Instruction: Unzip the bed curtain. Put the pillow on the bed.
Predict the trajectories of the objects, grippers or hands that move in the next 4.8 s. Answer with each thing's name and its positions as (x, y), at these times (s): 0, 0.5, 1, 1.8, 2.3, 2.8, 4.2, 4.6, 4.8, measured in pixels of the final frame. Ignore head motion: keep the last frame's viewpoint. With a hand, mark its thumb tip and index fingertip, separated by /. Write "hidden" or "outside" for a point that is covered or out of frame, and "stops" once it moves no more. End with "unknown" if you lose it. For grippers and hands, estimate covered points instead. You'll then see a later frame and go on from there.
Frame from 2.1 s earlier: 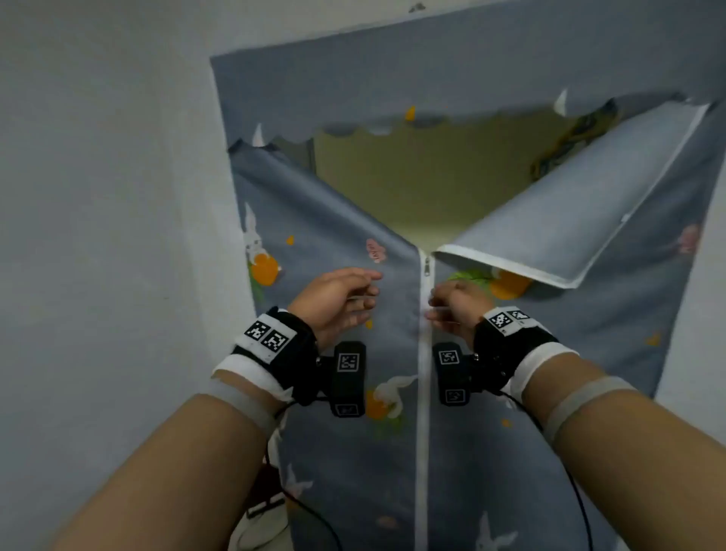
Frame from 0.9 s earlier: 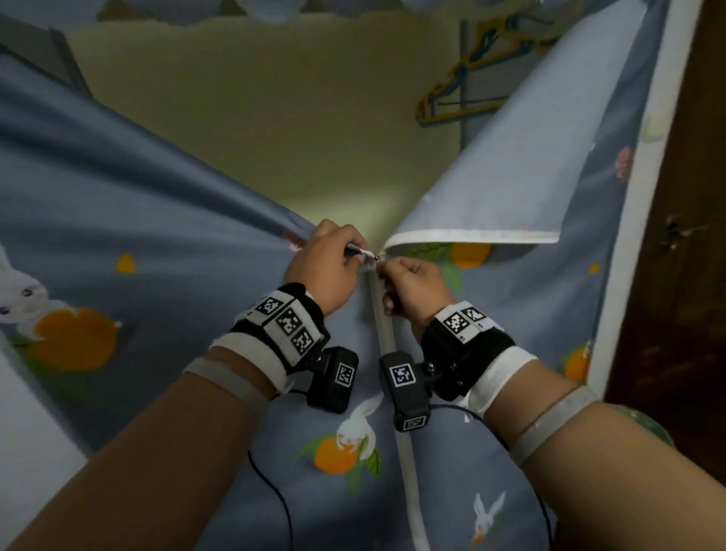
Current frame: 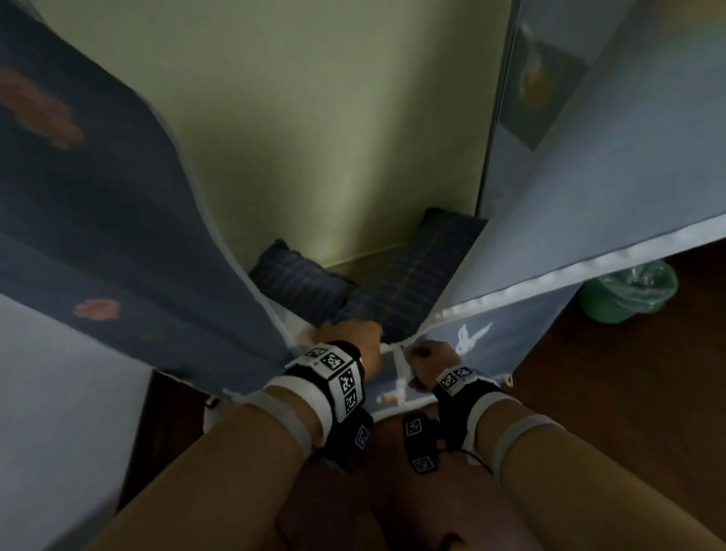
blue rabbit-print zippered curtain: (488, 312) (455, 353) (458, 352) (513, 262) (654, 182) (587, 283) stops
blue plaid pillow: (414, 278) (414, 278) (414, 278) (414, 278) (414, 278) (428, 273) (392, 219) outside hidden
left hand: (380, 356)/(380, 343) (386, 378)/(387, 373) (374, 388)/(380, 380) (411, 279)/(420, 267) (410, 257)/(425, 249) (398, 284)/(380, 272) (337, 273)/(315, 259) outside unknown
right hand: (406, 350)/(407, 360) (405, 382)/(408, 396) (407, 405)/(408, 410) (432, 304)/(417, 291) (542, 248)/(577, 239) (447, 314)/(465, 302) (420, 289)/(429, 275) (251, 446)/(274, 350) outside

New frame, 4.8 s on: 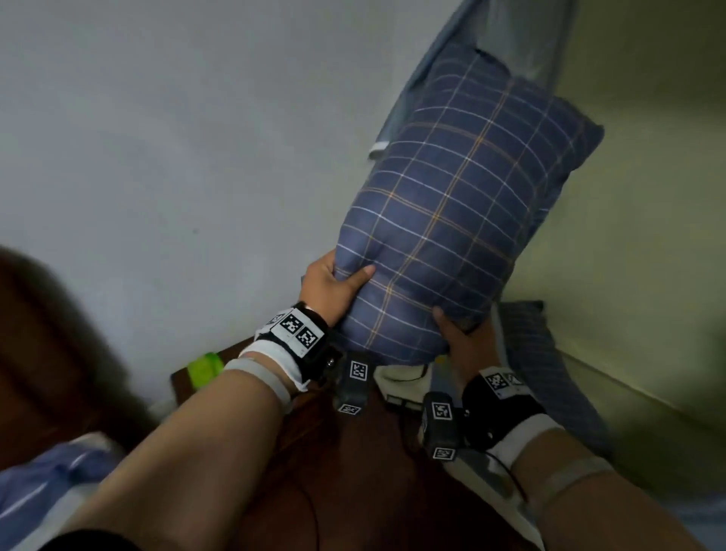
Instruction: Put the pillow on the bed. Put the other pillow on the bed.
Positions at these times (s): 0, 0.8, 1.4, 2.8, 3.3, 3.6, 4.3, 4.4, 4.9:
blue plaid pillow: (456, 210) outside outside outside (22, 381) hidden hidden hidden hidden
blue plaid pillow: (544, 369) (544, 369) (544, 369) (544, 369) (544, 369) (544, 369) (544, 369) (531, 350) (519, 365)
left hand: (372, 268)/(365, 262) outside outside outside (243, 282)/(246, 282) (418, 315)/(423, 314) (562, 397)/(542, 404) (558, 387)/(531, 386) (543, 379)/(496, 384)
right hand: (437, 302)/(462, 287) (59, 385)/(59, 369) outside (28, 391)/(31, 384) (273, 296)/(272, 295) (437, 330)/(427, 326) (601, 404)/(597, 403) (600, 404)/(601, 408) (580, 389)/(592, 406)

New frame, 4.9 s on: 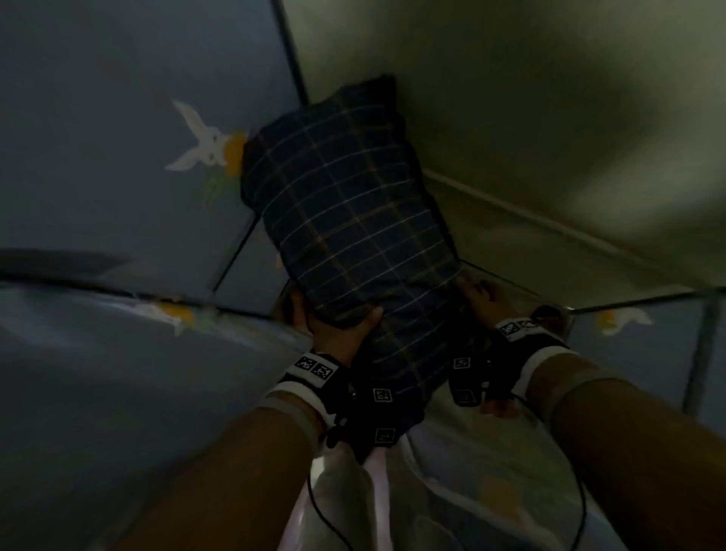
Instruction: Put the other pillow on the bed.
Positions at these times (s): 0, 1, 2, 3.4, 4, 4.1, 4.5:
blue plaid pillow: (354, 244) outside hidden hidden hidden hidden hidden
left hand: (383, 302)/(318, 297) outside unknown
right hand: (456, 276)/(476, 284) outside/(477, 494) unknown

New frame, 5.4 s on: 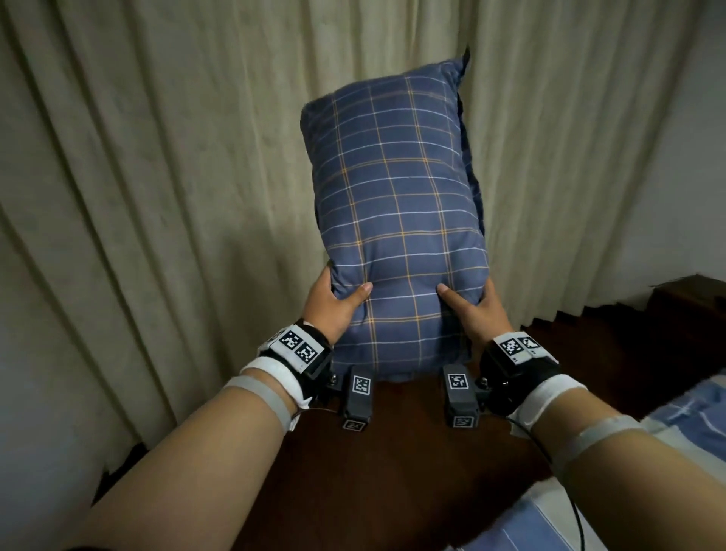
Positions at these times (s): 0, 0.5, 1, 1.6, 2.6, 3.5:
blue plaid pillow: (397, 222) (457, 194) (545, 174) (717, 195) outside outside
left hand: (376, 283)/(357, 261) (432, 231)/(428, 220) (514, 199)/(502, 191) (666, 217)/(681, 215) outside outside
right hand: (437, 285)/(461, 265) (472, 234)/(501, 230) (554, 211)/(574, 207) (713, 219)/outside outside outside

